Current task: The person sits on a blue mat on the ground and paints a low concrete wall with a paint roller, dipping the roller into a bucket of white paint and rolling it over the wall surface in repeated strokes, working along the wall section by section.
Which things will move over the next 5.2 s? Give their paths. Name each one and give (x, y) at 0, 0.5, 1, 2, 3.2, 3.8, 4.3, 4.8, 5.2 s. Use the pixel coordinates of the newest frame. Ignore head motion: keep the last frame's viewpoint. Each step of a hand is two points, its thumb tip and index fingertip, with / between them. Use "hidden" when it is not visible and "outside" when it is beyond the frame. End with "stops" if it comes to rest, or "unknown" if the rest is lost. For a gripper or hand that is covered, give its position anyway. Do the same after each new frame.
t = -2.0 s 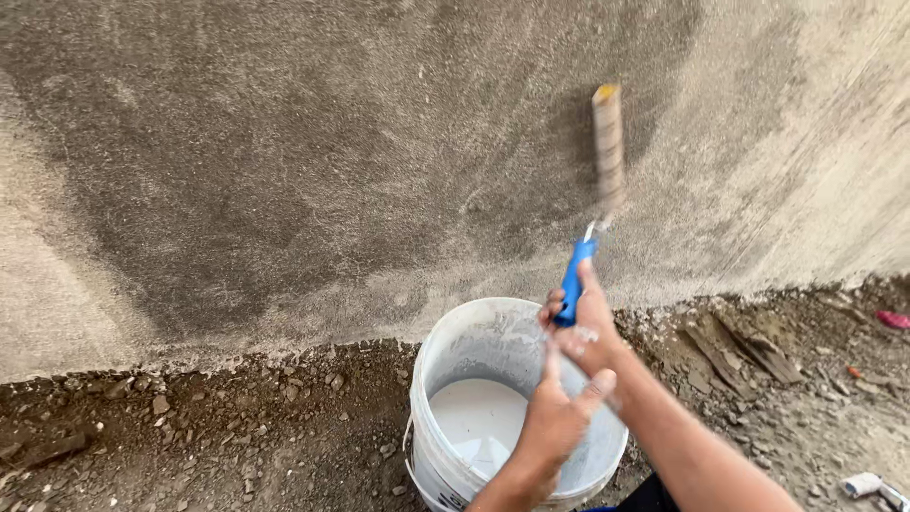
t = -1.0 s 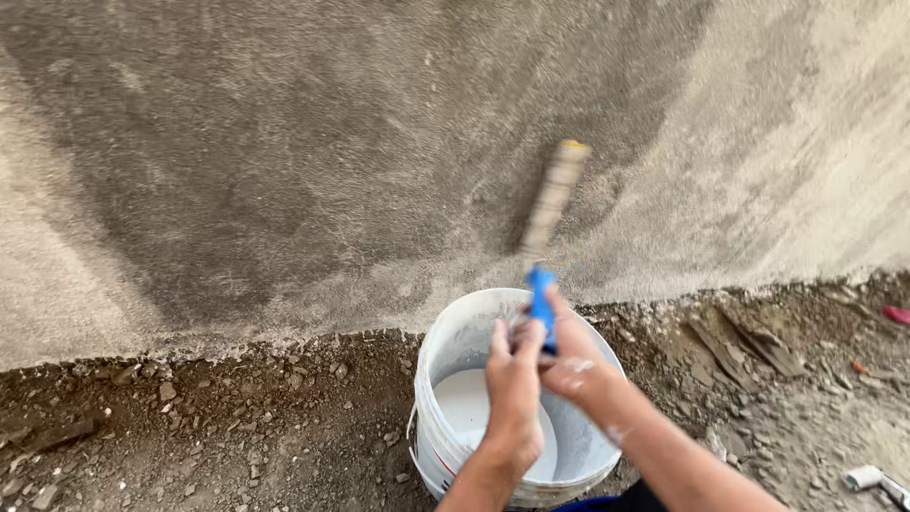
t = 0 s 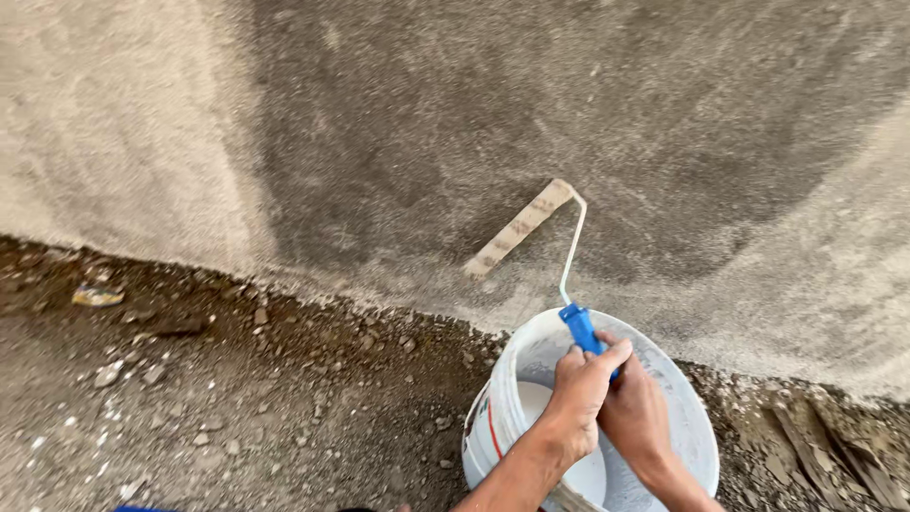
paint roller with blue handle: (569, 266) (413, 183) (375, 186) (326, 212) (365, 228) (590, 223) (372, 125) (386, 153) (374, 164)
left hand: (625, 342)/(618, 348) (450, 253)/(470, 246) (415, 243)/(433, 233) (364, 253)/(387, 248) (403, 258)/(434, 257) (645, 307)/(652, 294) (420, 216)/(434, 193) (434, 230)/(455, 214) (419, 234)/(448, 229)
right hand: (587, 369)/(599, 336) (475, 282)/(464, 236) (445, 268)/(433, 228) (398, 277)/(382, 242) (446, 286)/(427, 254) (638, 327)/(639, 280) (436, 213)/(422, 167) (451, 240)/(435, 198) (438, 246)/(421, 201)

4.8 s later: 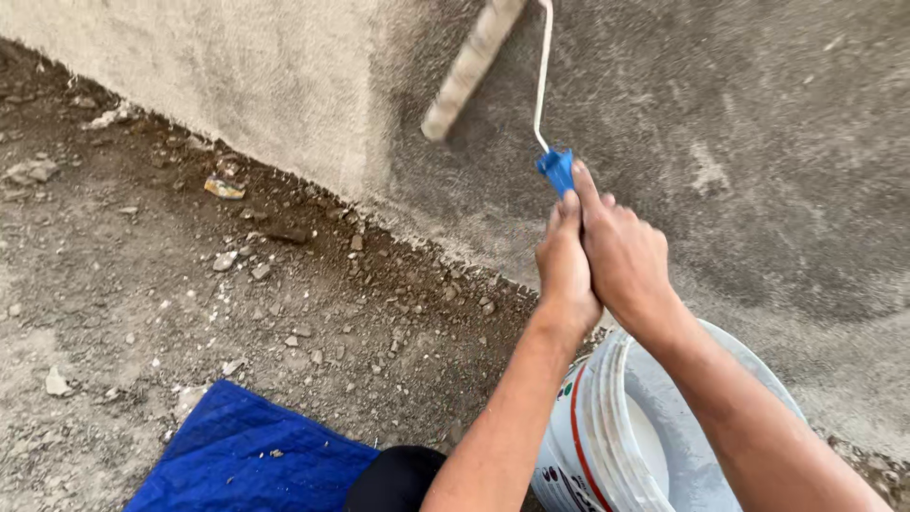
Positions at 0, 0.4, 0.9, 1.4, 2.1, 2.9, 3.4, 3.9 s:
paint roller with blue handle: (540, 102) (524, 112) (530, 115) (822, 258) (677, 182) (781, 257) (834, 331) outside
left hand: (568, 197)/(592, 185) (548, 198)/(577, 200) (584, 204)/(600, 199) (902, 463)/(898, 422) (779, 341)/(706, 282) (845, 425)/(831, 370) outside/(881, 433) (845, 373)/(781, 271)
right hand: (585, 212)/(580, 162) (571, 215)/(566, 163) (594, 224)/(580, 164) (840, 380)/(868, 340) (707, 287)/(732, 253) (803, 377)/(834, 375) (834, 439)/(829, 415) (820, 265)/(853, 225)

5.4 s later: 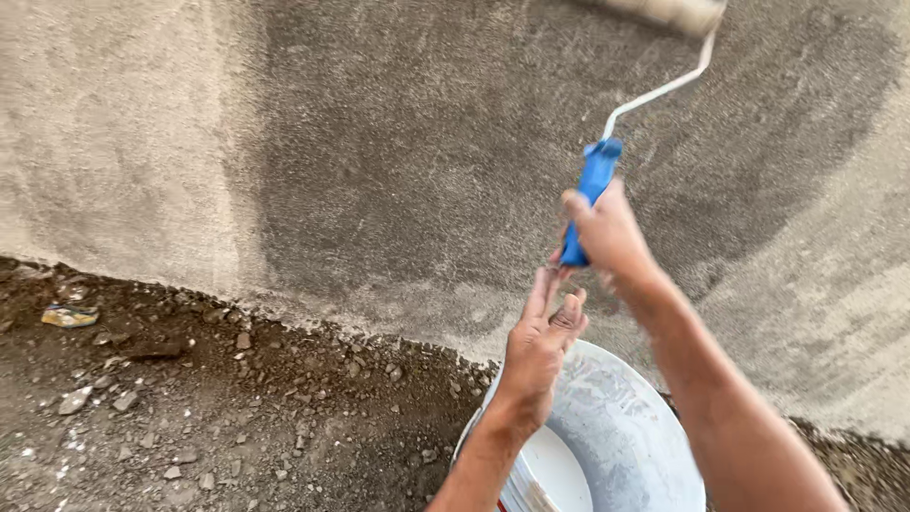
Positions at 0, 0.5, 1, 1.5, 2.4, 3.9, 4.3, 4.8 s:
paint roller with blue handle: (627, 107) (581, 181) (593, 107) (537, 222) (509, 211) (473, 208) (466, 207) (476, 195)
left hand: (574, 304)/(546, 269) (549, 295)/(550, 282) (538, 286)/(521, 263) (495, 306)/(504, 314) (446, 299)/(465, 288) (389, 303)/(411, 305) (384, 302)/(402, 307) (417, 296)/(434, 287)
right hand: (569, 198)/(585, 191) (535, 263)/(553, 258) (540, 202)/(559, 201) (490, 307)/(511, 306) (458, 295)/(467, 299) (411, 289)/(420, 292) (404, 291)/(414, 297) (419, 283)/(433, 291)

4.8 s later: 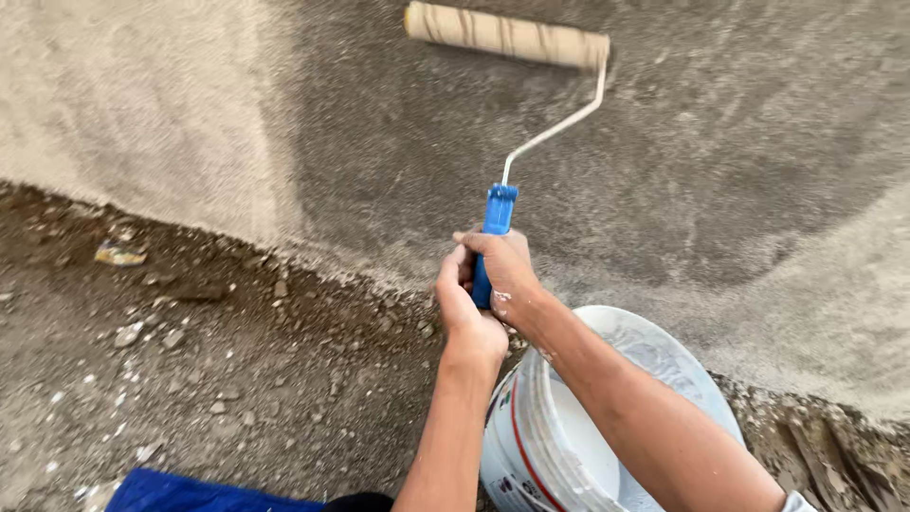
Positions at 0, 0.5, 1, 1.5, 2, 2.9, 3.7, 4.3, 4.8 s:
paint roller with blue handle: (525, 146) (685, 189) (755, 147) (759, 170) (710, 249) (772, 263) (810, 224) (706, 347) (846, 230)
left hand: (455, 253)/(474, 244) (654, 317)/(645, 292) (687, 341)/(660, 298) (719, 373)/(697, 328) (715, 392)/(686, 347) (728, 397)/(695, 354) (737, 439)/(705, 384) (723, 497)/(710, 426) (652, 400)/(626, 332)
right hand: (459, 240)/(473, 248) (634, 255)/(622, 274) (720, 194)/(680, 228) (730, 225)/(697, 261) (695, 300)/(663, 329) (754, 309)/(724, 343) (789, 283)/(759, 310) (690, 401)/(678, 421) (805, 298)/(788, 309)

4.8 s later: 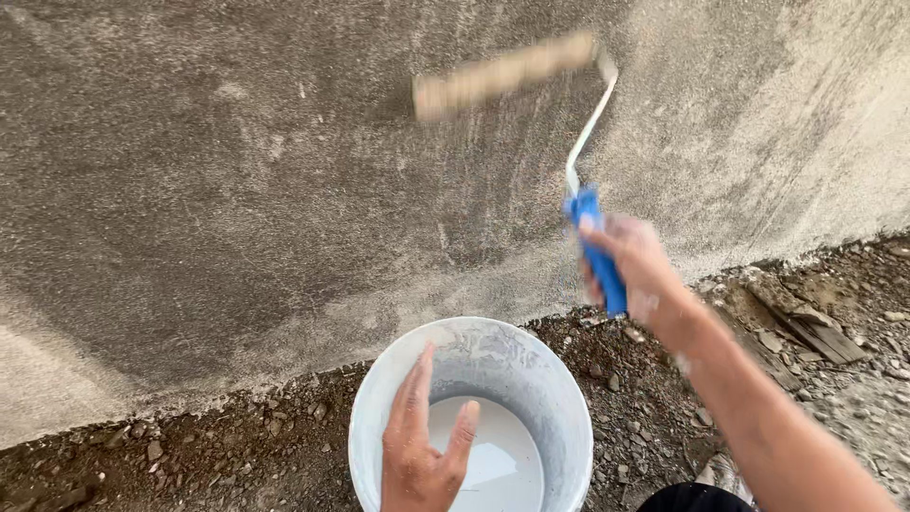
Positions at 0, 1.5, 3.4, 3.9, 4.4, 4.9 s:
paint roller with blue handle: (580, 145) (585, 294) (631, 303) (628, 308) (618, 311) (577, 226)
left hand: (470, 406)/(424, 349) (398, 387)/(474, 346) unknown
right hand: (580, 225)/(578, 240) (571, 356)/(565, 370) (611, 360)/(612, 370) (612, 362)/(612, 375) (616, 369)/(618, 382) (573, 312)/(577, 321)

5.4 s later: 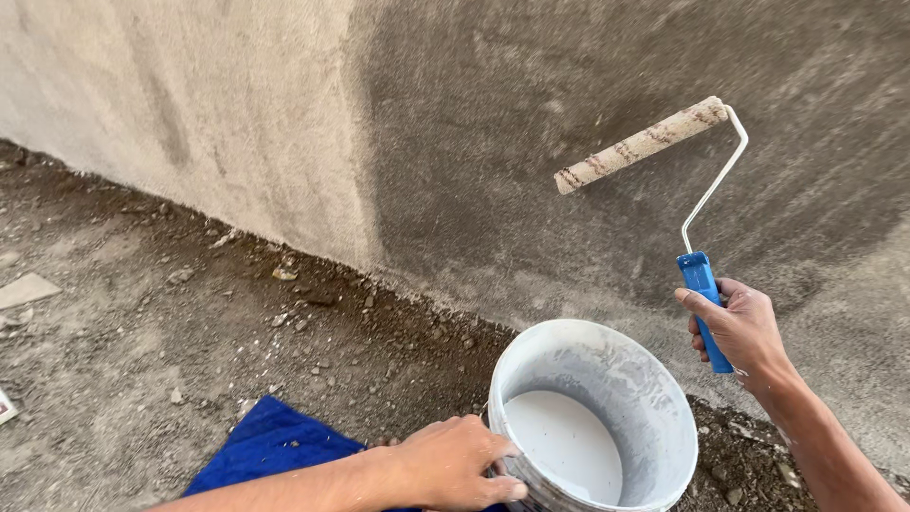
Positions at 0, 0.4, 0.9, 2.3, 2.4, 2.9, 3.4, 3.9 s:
paint roller with blue handle: (697, 209) (689, 228) (722, 299) (715, 238) (705, 237) (687, 224) (678, 215) (610, 124)
left hand: (520, 490)/(510, 470) (493, 498)/(486, 482) (559, 494)/(550, 461) (483, 475)/(481, 462) (458, 491)/(447, 474) (395, 466)/(345, 425) (423, 468)/(336, 403) (573, 300)/(542, 286)
right hand: (681, 294)/(688, 301) (675, 315)/(682, 315) (702, 387)/(701, 390) (691, 323)/(697, 331) (684, 319)/(690, 327) (670, 305)/(682, 310) (665, 296)/(674, 297) (592, 201)/(600, 215)

